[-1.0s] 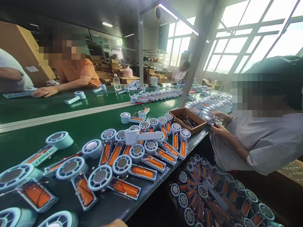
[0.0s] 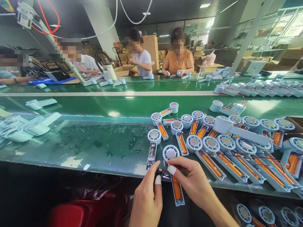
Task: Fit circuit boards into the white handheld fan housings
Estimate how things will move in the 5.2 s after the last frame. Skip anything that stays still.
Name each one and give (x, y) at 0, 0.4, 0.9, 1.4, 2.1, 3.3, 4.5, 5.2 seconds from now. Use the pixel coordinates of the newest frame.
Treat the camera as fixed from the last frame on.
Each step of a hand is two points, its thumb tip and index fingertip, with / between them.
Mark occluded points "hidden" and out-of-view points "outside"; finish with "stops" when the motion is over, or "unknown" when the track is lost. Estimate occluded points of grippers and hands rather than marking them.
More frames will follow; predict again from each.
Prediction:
black circuit board: (158, 173) (159, 173) (156, 176) (162, 174) (161, 178) (194, 200) (173, 209) (191, 199)
left hand: (154, 179)/(159, 162) (155, 179)/(158, 164) (156, 179)/(162, 169) (157, 182)/(165, 171) (163, 177)/(168, 166) (168, 174)/(169, 169) (169, 174)/(168, 172) (177, 178)/(174, 167)
right hand: (170, 167)/(165, 167) (172, 168)/(167, 169) (171, 170)/(164, 172) (170, 170)/(164, 174) (171, 169)/(162, 170) (183, 169)/(179, 174) (173, 213)/(172, 217) (184, 177)/(185, 199)

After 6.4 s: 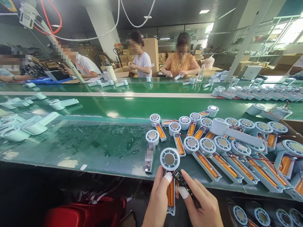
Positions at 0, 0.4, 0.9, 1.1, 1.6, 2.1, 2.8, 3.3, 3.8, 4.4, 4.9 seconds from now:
white fan housing with orange battery: (170, 177) (170, 175) (171, 172) (170, 170) (170, 168) (166, 166) (170, 155) stops
white fan housing with fitted board: (151, 150) (151, 150) (151, 150) (151, 150) (151, 150) (151, 150) (148, 156) stops
black circuit board: (186, 188) (183, 187) (182, 182) (181, 182) (173, 182) (171, 179) (174, 164) (175, 166) stops
left hand: (169, 171)/(172, 167) (171, 167)/(172, 161) (165, 167)/(167, 162) (166, 171)/(164, 162) (166, 169)/(164, 161) (163, 171)/(163, 166) (152, 168)/(148, 159) (152, 169)/(149, 163) (153, 167)/(150, 157) (149, 168)/(150, 158) (149, 166)/(150, 158)
right hand: (183, 189)/(179, 172) (187, 194)/(182, 175) (186, 190)/(181, 168) (183, 187)/(179, 166) (182, 201)/(176, 166) (181, 197)/(177, 161) (173, 171)/(174, 155) (174, 174)/(172, 162) (172, 174)/(171, 157) (175, 172)/(171, 157) (176, 172)/(170, 156)

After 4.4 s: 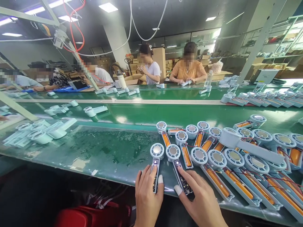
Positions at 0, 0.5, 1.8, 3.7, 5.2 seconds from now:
white fan housing with orange battery: (178, 166) (177, 166) (175, 166) (231, 113) (231, 113)
white fan housing with fitted board: (156, 165) (156, 164) (163, 176) (222, 115) (222, 115)
black circuit board: (182, 177) (181, 178) (178, 173) (234, 118) (234, 118)
white fan housing with orange battery: (231, 175) (231, 175) (231, 175) (231, 175) (194, 146)
white fan housing with orange battery: (251, 122) (251, 122) (251, 122) (255, 102) hidden
left hand: (156, 178)/(157, 167) (156, 176)/(157, 167) (133, 152)/(142, 149) (149, 149)/(148, 145) (145, 150)/(146, 144)
right hand: (182, 185)/(178, 168) (183, 185)/(177, 168) (170, 191)/(172, 188) (250, 105)/(251, 106) (206, 163)/(201, 152)

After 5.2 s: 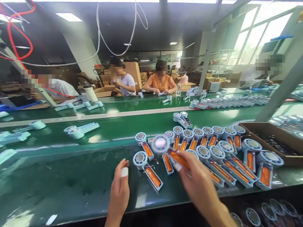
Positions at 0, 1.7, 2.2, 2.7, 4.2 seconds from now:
white fan housing with orange battery: (171, 152) hidden (151, 174) (148, 177) (151, 175)
black circuit board: hidden hidden hidden (181, 168) (139, 184)
right hand: (182, 166)/(177, 156) (279, 146)/(268, 142) unknown

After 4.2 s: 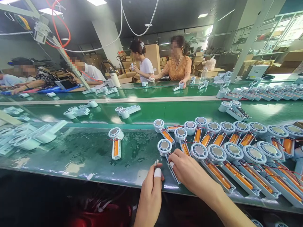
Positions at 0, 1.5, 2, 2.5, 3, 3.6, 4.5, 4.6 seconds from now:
white fan housing with orange battery: (169, 160) (169, 175) (171, 175) (172, 175) (171, 174) (172, 173) (169, 176) (169, 176)
black circuit board: (157, 165) (161, 174) (162, 173) (163, 175) (164, 175) (165, 175) (161, 178) (160, 177)
left hand: (159, 170)/(160, 166) (162, 178)/(168, 178) (160, 178)/(168, 180) (160, 179)/(166, 187) (164, 174)/(166, 184) (163, 178)/(169, 187) (158, 179)/(157, 171) (141, 164)/(140, 168)
right hand: (176, 164)/(170, 165) (173, 172)/(170, 178) (172, 169)/(167, 173) (171, 173)/(167, 177) (170, 175)/(166, 175) (174, 175)/(169, 174) (181, 168)/(170, 167) (173, 172)/(164, 170)

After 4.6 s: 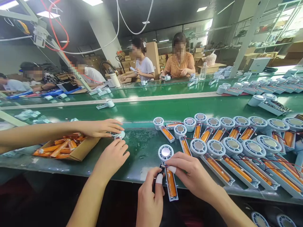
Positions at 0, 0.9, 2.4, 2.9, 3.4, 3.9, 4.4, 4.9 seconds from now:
black circuit board: (160, 172) (161, 170) (152, 186) (151, 182) (160, 173) (161, 173) (158, 175) (157, 173)
left hand: (141, 160)/(141, 164) (126, 158)/(132, 168) (158, 183)/(160, 174) (69, 222)/(92, 208) (155, 188)/(162, 167) (153, 187)/(168, 169) (155, 184)/(169, 169) (153, 181)/(154, 163)
right hand: (172, 166)/(164, 165) (170, 176)/(162, 179) (168, 173)/(164, 169) (168, 173)/(163, 169) (178, 171)/(171, 167) (175, 165)/(169, 165) (167, 163)/(165, 163) (172, 165)/(164, 165)

